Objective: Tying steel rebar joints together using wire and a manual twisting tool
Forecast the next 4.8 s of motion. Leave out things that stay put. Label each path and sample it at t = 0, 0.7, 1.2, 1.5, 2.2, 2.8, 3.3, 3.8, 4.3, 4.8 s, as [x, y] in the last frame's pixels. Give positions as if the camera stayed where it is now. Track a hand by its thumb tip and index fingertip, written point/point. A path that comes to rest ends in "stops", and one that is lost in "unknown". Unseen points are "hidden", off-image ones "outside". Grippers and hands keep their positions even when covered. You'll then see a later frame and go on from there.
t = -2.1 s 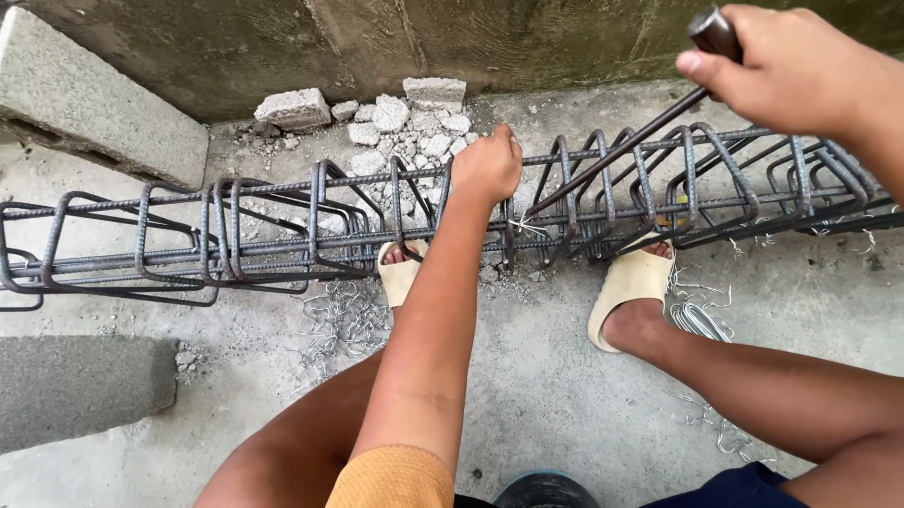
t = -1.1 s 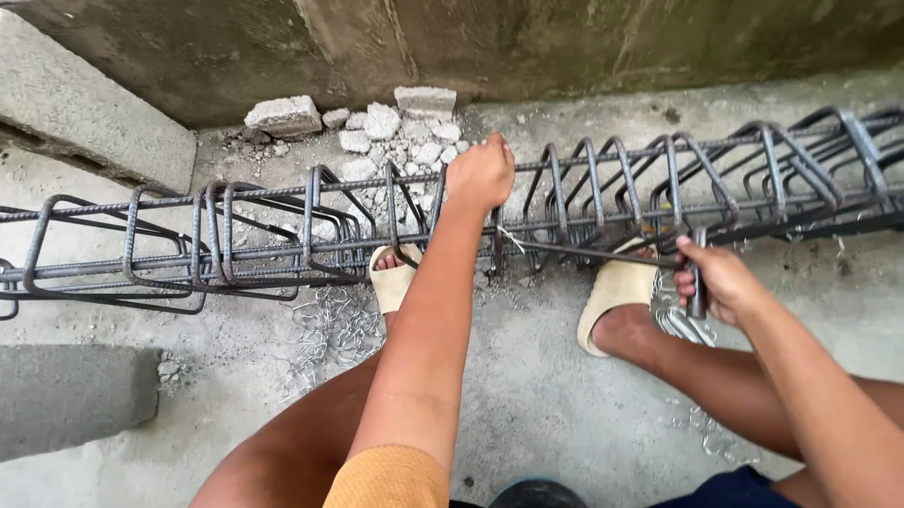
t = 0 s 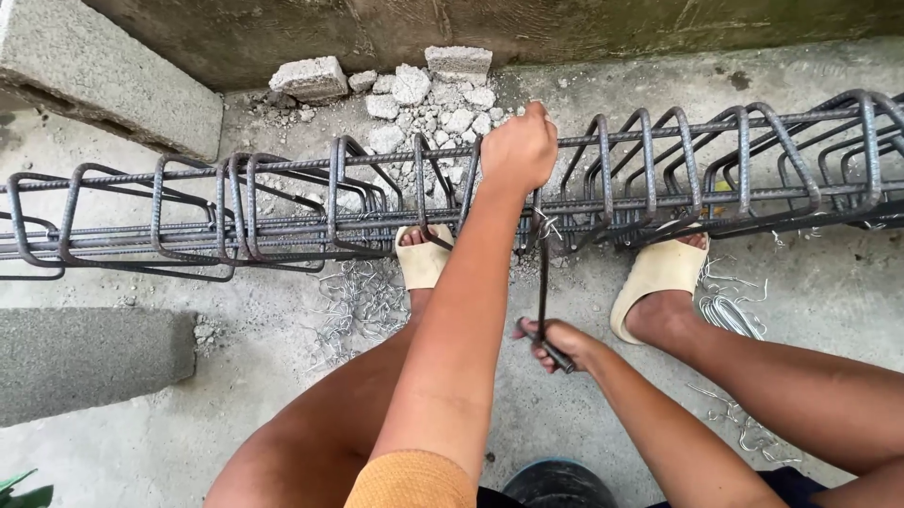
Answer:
T-handled steel twisting hook: [544, 299] [553, 302] [572, 326] [548, 368] [634, 372] [670, 424] outside [697, 455] [672, 430] [674, 405]
left hand: [543, 125]/[538, 130] [547, 124]/[541, 129] [545, 126]/[537, 133] [541, 128]/[532, 138] [545, 108]/[551, 106] [488, 291]/[477, 279] [391, 221]/[383, 215] [377, 229]/[370, 225] [418, 281]/[414, 274] [441, 318]/[440, 317]
right hand: [526, 318]/[523, 337] [544, 323]/[535, 334] [615, 312]/[613, 332] [578, 323]/[587, 334] [606, 330]/[620, 314] [681, 437]/[694, 403] outside/[778, 489] [754, 484]/[758, 450] [723, 451]/[720, 413] [675, 446]/[691, 414]

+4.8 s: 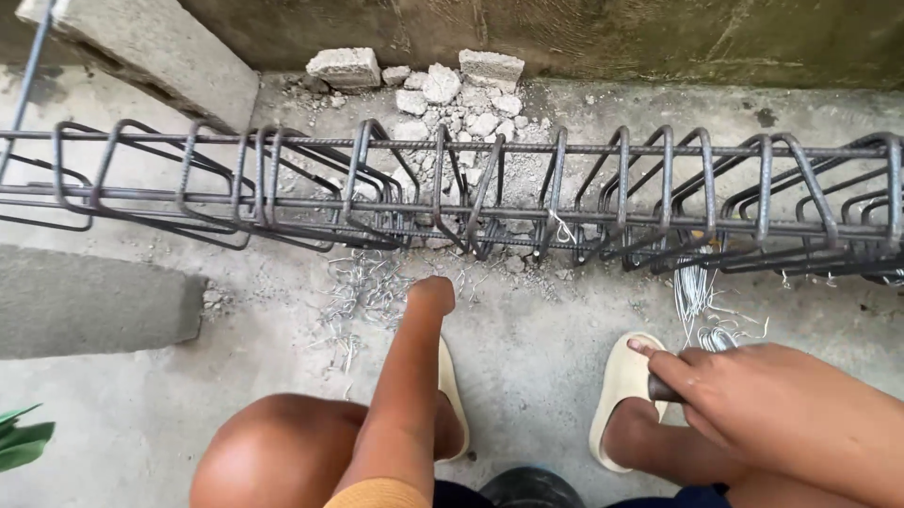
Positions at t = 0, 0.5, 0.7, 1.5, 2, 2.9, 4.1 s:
T-handled steel twisting hook: [661, 388] [666, 352] [658, 347] [736, 325] [629, 342] [615, 328] [688, 368]
short silver tie wire: hidden hidden [437, 273] [495, 283] [597, 302] [587, 303] [523, 374]
left hand: [440, 297]/[439, 296] [455, 281]/[455, 272] [443, 289]/[444, 284] [466, 265]/[465, 265] [582, 309]/[577, 304] [564, 298]/[566, 297] [525, 369]/[505, 370]
right hand: [657, 426]/[676, 398] [717, 372]/[691, 349] [704, 368]/[685, 344] [760, 314]/[755, 269] [617, 350]/[622, 320] [608, 332]/[628, 334] [600, 420]/[628, 399]

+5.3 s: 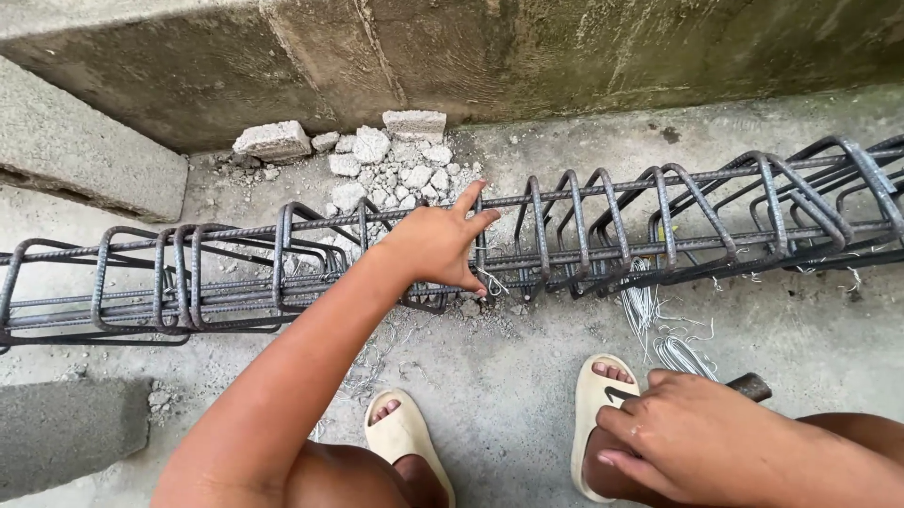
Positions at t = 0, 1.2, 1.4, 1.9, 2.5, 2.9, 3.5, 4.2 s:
T-handled steel twisting hook: [678, 395] [559, 401] [566, 428] [628, 353] [564, 310] [602, 279] [631, 307] [561, 305]
short silver tie wire: hidden hidden hidden hidden hidden [476, 186] [516, 213] [505, 201]
left hand: [485, 298]/[495, 209] [436, 210]/[440, 202] [424, 200]/[418, 199] [434, 183]/[434, 184] [478, 195]/[486, 201] [463, 187]/[476, 192] [496, 211]/[502, 219] [476, 207]/[463, 208]
right hand: [612, 458]/[632, 436] [584, 420]/[583, 411] [578, 428]/[574, 416] [613, 286]/[607, 286] [524, 232]/[530, 238] [596, 211]/[590, 234] [610, 246]/[593, 203] [543, 230]/[564, 221]

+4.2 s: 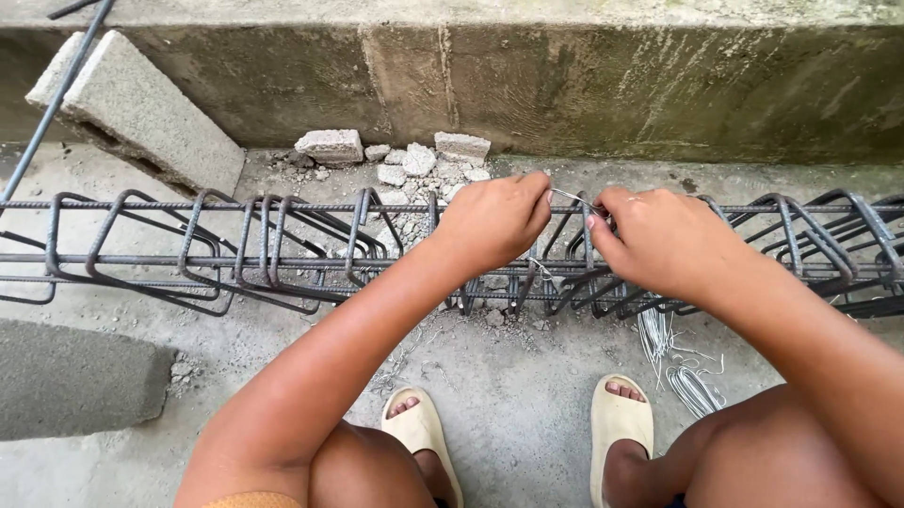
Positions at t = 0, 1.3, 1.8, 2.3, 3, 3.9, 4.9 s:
T-handled steel twisting hook: [607, 289] [599, 295] [599, 272] [638, 268] [672, 277] [632, 232] [607, 265]
short silver tie wire: [569, 196] [549, 207] [561, 183] [514, 150] [524, 190] stops
left hand: [545, 197]/[531, 200] [535, 219]/[533, 194] [540, 198]/[537, 173] [502, 152]/[499, 145] [518, 189]/[512, 194] [514, 180]/[510, 192] [514, 183]/[504, 198]
right hand: [601, 222]/[615, 219] [580, 221]/[604, 231] [598, 205]/[611, 224] [626, 191]/[628, 188] [668, 226]/[672, 237] [681, 262]/[701, 305] [571, 350]/[614, 361]

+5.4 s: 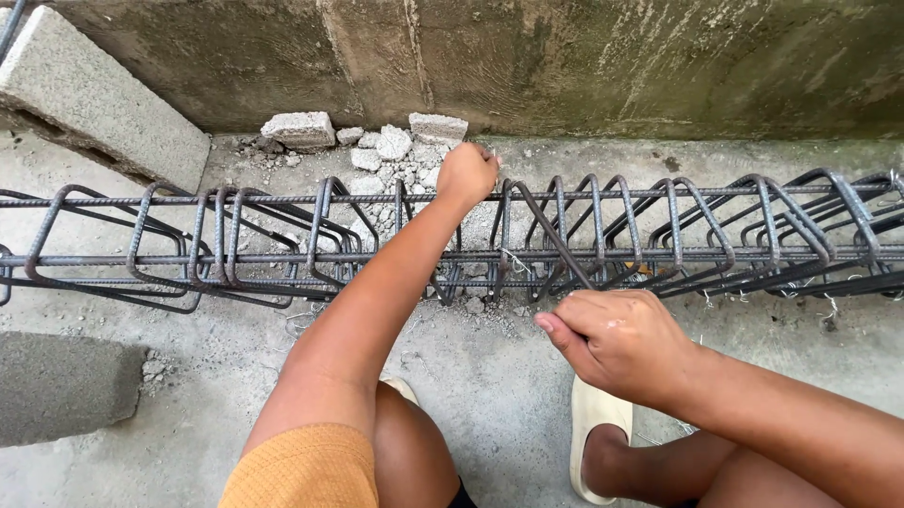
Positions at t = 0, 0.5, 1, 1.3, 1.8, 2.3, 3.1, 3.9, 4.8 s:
T-handled steel twisting hook: [559, 247] [569, 233] [614, 219] [616, 212] [623, 212] [617, 213] [624, 179] [642, 174] [587, 99]
short silver tie wire: [497, 169] [501, 178] [508, 180] stops
left hand: [496, 161]/[492, 166] [498, 164]/[495, 166] [499, 169]/[494, 175] [502, 177]/[496, 181] [499, 180]/[496, 183] [504, 187]/[499, 188] [513, 184]/[512, 179] [513, 183]/[519, 173] [504, 179]/[520, 134]
right hand: [546, 315]/[572, 340] [591, 258]/[601, 302] [667, 156]/[654, 209] [676, 136]/[663, 194] [707, 125]/[693, 185] [669, 138]/[656, 197] [641, 125]/[667, 178] [733, 79]/[712, 125] [644, 5]/[633, 26]

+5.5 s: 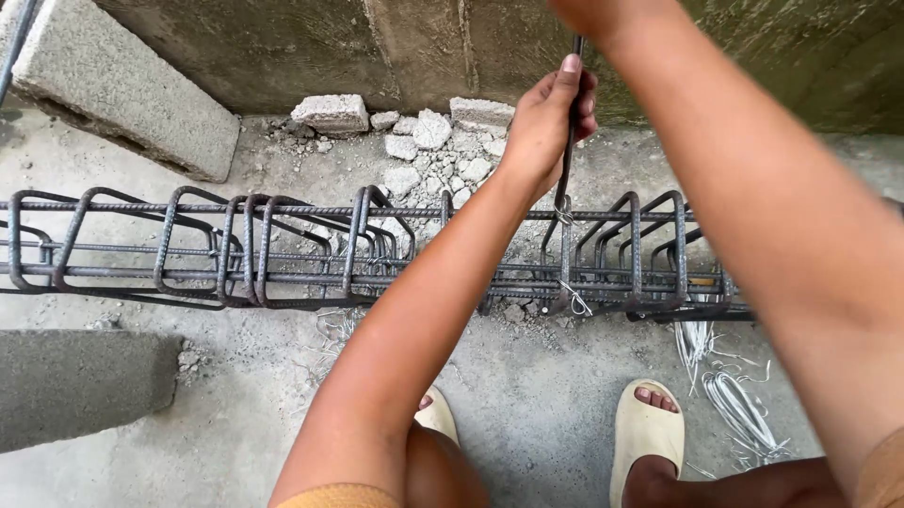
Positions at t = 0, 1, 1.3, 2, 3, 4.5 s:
T-handled steel twisting hook: [572, 113] [548, 109] [515, 172] [433, 329] [461, 323] [612, 339]
short silver tie wire: [562, 213] [550, 201] [548, 210] [542, 239] [553, 252] [576, 209]
left hand: [572, 60]/[595, 89] [558, 268]/[524, 209] [581, 296]/[532, 242] [566, 293]/[543, 252] [560, 260]/[564, 211] [573, 291]/[517, 282]
right hand: outside/[584, 10] outside unknown

